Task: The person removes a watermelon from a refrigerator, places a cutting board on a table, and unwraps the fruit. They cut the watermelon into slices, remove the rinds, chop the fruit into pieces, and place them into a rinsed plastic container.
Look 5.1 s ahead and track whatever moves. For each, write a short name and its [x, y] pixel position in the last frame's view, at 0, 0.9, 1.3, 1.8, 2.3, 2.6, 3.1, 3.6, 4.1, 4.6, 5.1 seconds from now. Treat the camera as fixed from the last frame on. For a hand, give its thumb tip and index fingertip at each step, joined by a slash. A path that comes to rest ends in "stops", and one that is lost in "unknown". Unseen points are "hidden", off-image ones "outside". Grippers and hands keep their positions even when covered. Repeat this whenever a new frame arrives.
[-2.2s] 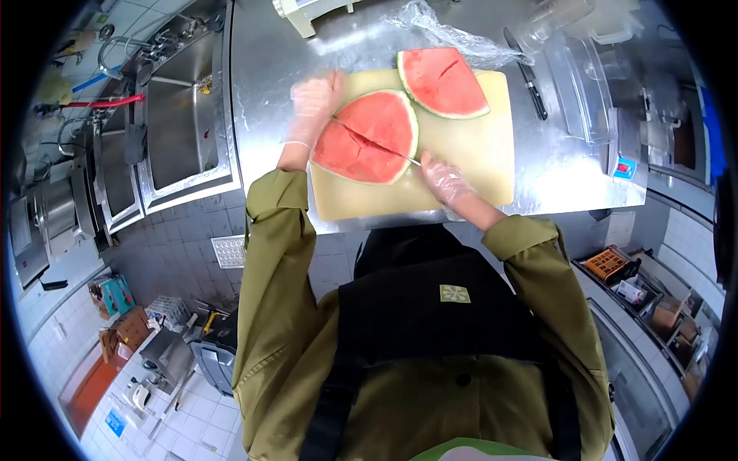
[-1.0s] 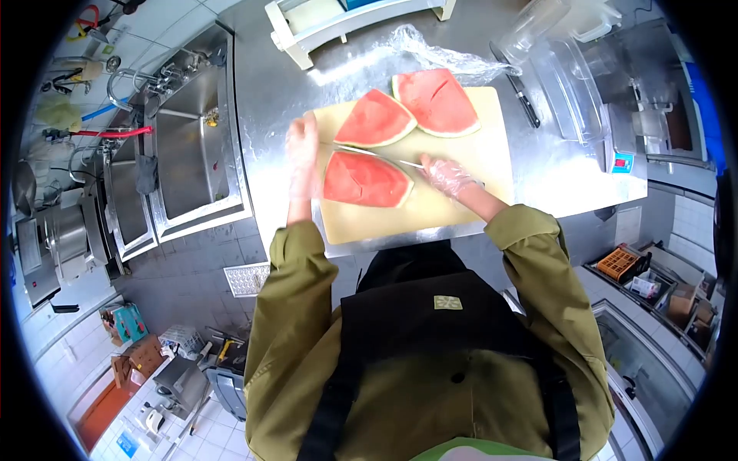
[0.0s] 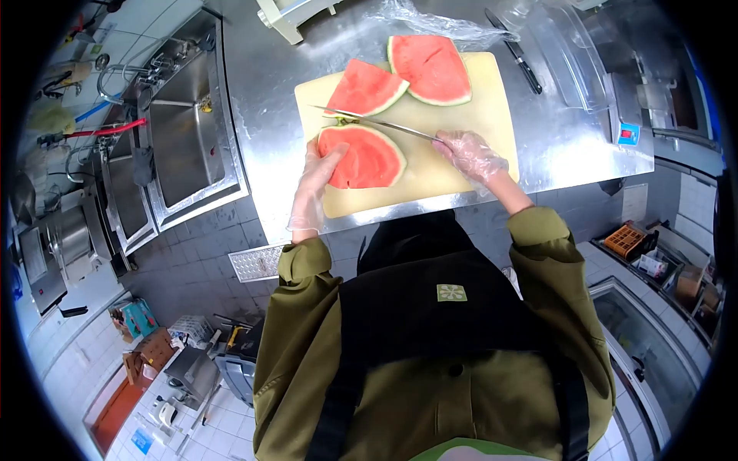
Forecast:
large chef's knife: [381, 122] [350, 126] [337, 136] [354, 115] [461, 115] [484, 126] [468, 133] [456, 151] [450, 153] [449, 147] [462, 136]
watermelon wedge: [362, 158] [367, 162] [373, 169] [366, 175] [404, 176] [423, 165] [433, 183] [442, 161] [441, 157] [437, 155] [445, 148]
left hand: [345, 144]/[329, 134] [350, 153]/[328, 140] [355, 162]/[332, 148] [346, 178]/[322, 166] [390, 185]/[353, 164] [411, 165]/[381, 143] [421, 183]/[406, 171] [425, 144]/[416, 141] [423, 137]/[412, 135] [425, 134]/[407, 126] [439, 136]/[417, 125]
right hand: [437, 145]/[440, 143] [391, 134]/[404, 131] [377, 138]/[391, 135] [402, 136]/[409, 134] [475, 174]/[470, 177] [508, 181]/[504, 182] [495, 184]/[491, 184] [499, 194]/[500, 186] [487, 201]/[493, 196] [475, 191]/[485, 194] [476, 174]/[479, 180]

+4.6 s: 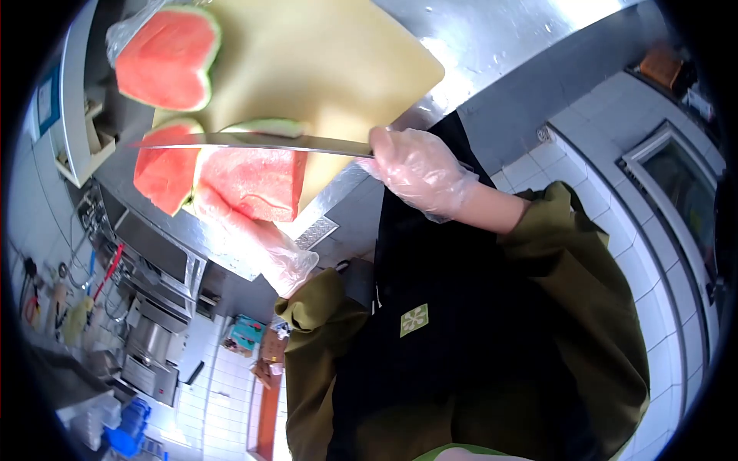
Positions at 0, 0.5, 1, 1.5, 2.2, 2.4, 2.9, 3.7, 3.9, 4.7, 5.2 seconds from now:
large chef's knife: [265, 142] [257, 121] [228, 125] [255, 132] [283, 129] [284, 125] [302, 99] [316, 90] [319, 83] [335, 55] [345, 58]
watermelon wedge: [254, 175] [251, 162] [236, 168] [256, 172] [282, 190] [285, 179] [264, 167] stops
watermelon wedge: [166, 167] [166, 167] [166, 167] [166, 167] [166, 167] [166, 167] [166, 167] [139, 152] [126, 152] [114, 137] [114, 137]
large watermelon quarter: [168, 59] [168, 59] [168, 59] [168, 59] [168, 59] [168, 59] [168, 59] [168, 59] [168, 59] [156, 62] [143, 76]
pale fan-shaped rind slice: [268, 127] [268, 127] [268, 127] [268, 127] [307, 139] [299, 128] [292, 81] stops
left hand: [199, 197]/[202, 172] [204, 192]/[207, 161] [194, 186]/[204, 164] [214, 206]/[210, 182] [264, 227]/[230, 202] [268, 210]/[228, 197] [242, 188]/[218, 170] [177, 135]/[176, 113] [166, 128]/[154, 107] [213, 51]/[200, 22] [176, 26]/[148, 1]
right hand: [360, 163]/[384, 150] [332, 146]/[357, 137] [302, 142]/[326, 131] [345, 147]/[362, 133] [371, 147]/[389, 136] [370, 143]/[387, 130] [414, 135]/[418, 122] [407, 146]/[413, 140] [408, 145]/[414, 140] [413, 136]/[415, 130] [429, 144]/[428, 137]

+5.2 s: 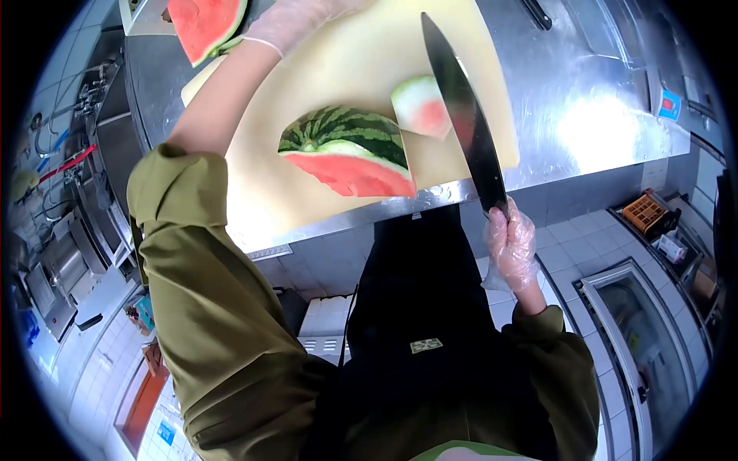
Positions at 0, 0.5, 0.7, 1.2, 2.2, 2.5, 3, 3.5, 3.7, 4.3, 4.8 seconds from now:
large chef's knife: [466, 113] [361, 205] [370, 196] [372, 199] [337, 151] [371, 147] [356, 103] [367, 89] [371, 99] [344, 97] [360, 97]
watermelon wedge: [347, 151] [350, 152] [349, 149] [369, 150] [359, 145] [356, 143] [354, 144] [355, 142] [353, 142] [355, 143] [365, 138]
rind slice with red center: hidden hidden hidden hidden hidden hidden [399, 124] [418, 108] [415, 113] [395, 125] [377, 126]
left hand: outside [287, 181]/[281, 149] [298, 180]/[297, 156] [322, 158]/[288, 130] [311, 149]/[277, 140] [299, 153]/[283, 137] [301, 152]/[286, 131] [301, 150]/[279, 137] [293, 156]/[279, 135] [289, 158]/[278, 131] [301, 155]/[286, 124]
right hand: [494, 210]/[491, 205] [463, 249]/[458, 215] [468, 246]/[466, 214] [460, 245]/[459, 216] [445, 222]/[435, 192] [457, 227]/[449, 194] [439, 184]/[437, 152] [440, 149]/[444, 168] [454, 175]/[446, 158] [437, 169]/[442, 156] [439, 166]/[450, 160]

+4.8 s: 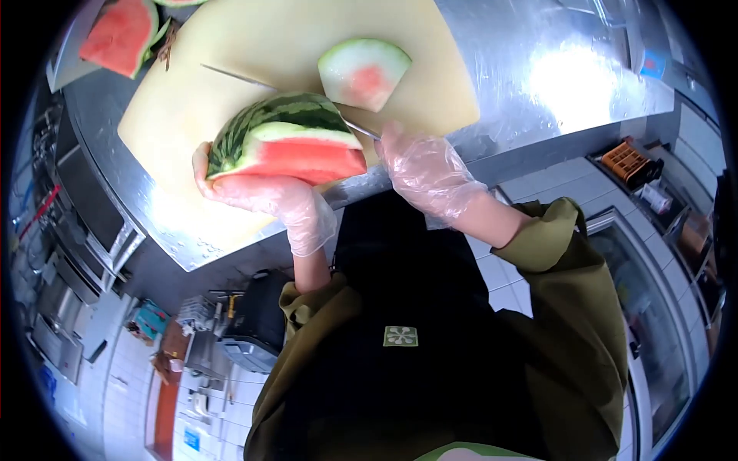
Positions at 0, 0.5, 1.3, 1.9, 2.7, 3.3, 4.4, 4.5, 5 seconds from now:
large chef's knife: [283, 91] [334, 72] [309, 103] [334, 64] [275, 137] [297, 116] [285, 44] [269, 43] [299, 58]
watermelon wedge: [286, 144] [292, 144] [293, 148] [276, 143] [273, 137] [284, 128] [277, 129] [276, 132] [283, 132]
rind slice with red center: [306, 119] [402, 25] stops
pale thin rind slice: hidden [347, 46] [347, 29] stops
broad rind slice with red flesh: hidden hidden hidden hidden hidden [242, 118] [252, 115] [252, 115] [278, 88]
left hand: [216, 189]/[204, 148] [230, 178]/[211, 144] [239, 169]/[209, 143] [329, 128]/[210, 177] [302, 148]/[227, 143] [321, 149]/[215, 165] [312, 155]/[221, 156] stops
right hand: [380, 151]/[393, 142] [404, 148]/[416, 144] [392, 161]/[395, 150] [414, 136]/[426, 133] [407, 176]/[374, 138] [409, 170]/[386, 142] [375, 129]/[380, 121] [359, 118]/[364, 104] [383, 121]/[387, 108]

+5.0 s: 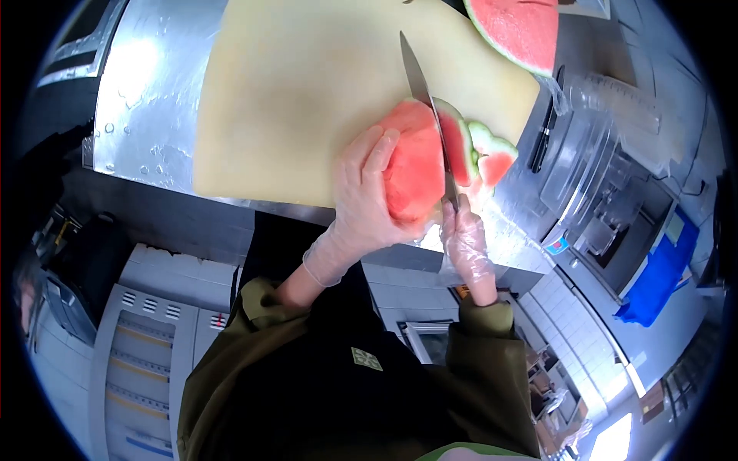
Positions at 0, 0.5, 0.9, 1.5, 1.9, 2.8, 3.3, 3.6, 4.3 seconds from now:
large chef's knife: [431, 113] [429, 119] [431, 147] [392, 133] [403, 131] [431, 132] [464, 168] [468, 160] [479, 166]
watermelon wedge: [413, 161] [388, 157] [379, 148] [373, 141] [371, 143] [381, 151] stops
broad rind slice with red flesh: [455, 144] [465, 142] [480, 158] [495, 126] stops
small watermelon sliver: [361, 231] [361, 231] [361, 231] [361, 231] [361, 231] [361, 231] [378, 220] [386, 214] [496, 163]
left hand: [428, 203]/[394, 136] [406, 199]/[387, 131] [425, 210]/[389, 121] [426, 221]/[375, 121] [424, 226]/[375, 127] [430, 218]/[397, 135] [398, 235]/[400, 228] [406, 234]/[404, 231] [506, 204]/[519, 195]
right hand: [445, 205]/[450, 199] [445, 199]/[446, 188] [411, 248]/[415, 243] [366, 244]/[385, 229] [369, 238]/[392, 219] [419, 203]/[423, 196] [455, 231]/[449, 213] [462, 232]/[463, 226] [526, 238]/[534, 212]

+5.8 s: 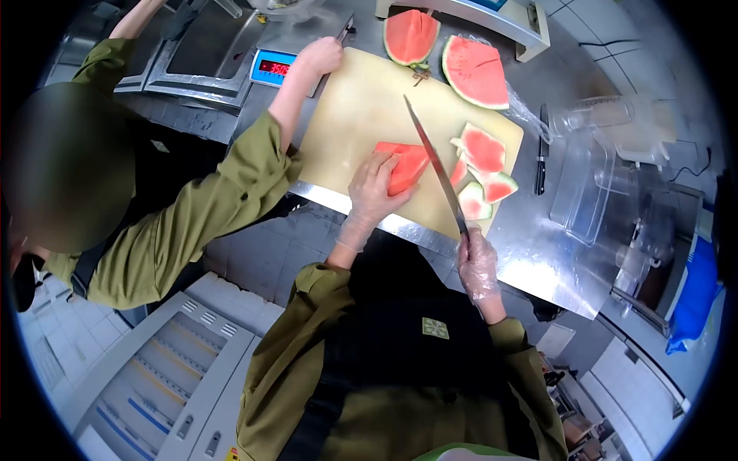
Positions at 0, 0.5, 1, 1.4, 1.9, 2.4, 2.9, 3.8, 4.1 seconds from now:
large chef's knife: [436, 161] [428, 164] [427, 149] [416, 163] [412, 156] [415, 164] [398, 162] [409, 159] [392, 159]
left hand: [410, 183]/[397, 157] [411, 181]/[396, 155] [406, 183]/[395, 156] [391, 171]/[393, 156] [388, 166]/[393, 155] [377, 177]/[372, 163] stops
right hand: [465, 241]/[467, 233] [454, 221]/[460, 221] [446, 210]/[451, 210] [434, 230]/[441, 233] [430, 216]/[437, 217] [430, 233]/[438, 235] [417, 224]/[425, 224] [420, 230]/[427, 231] [407, 219]/[413, 221]

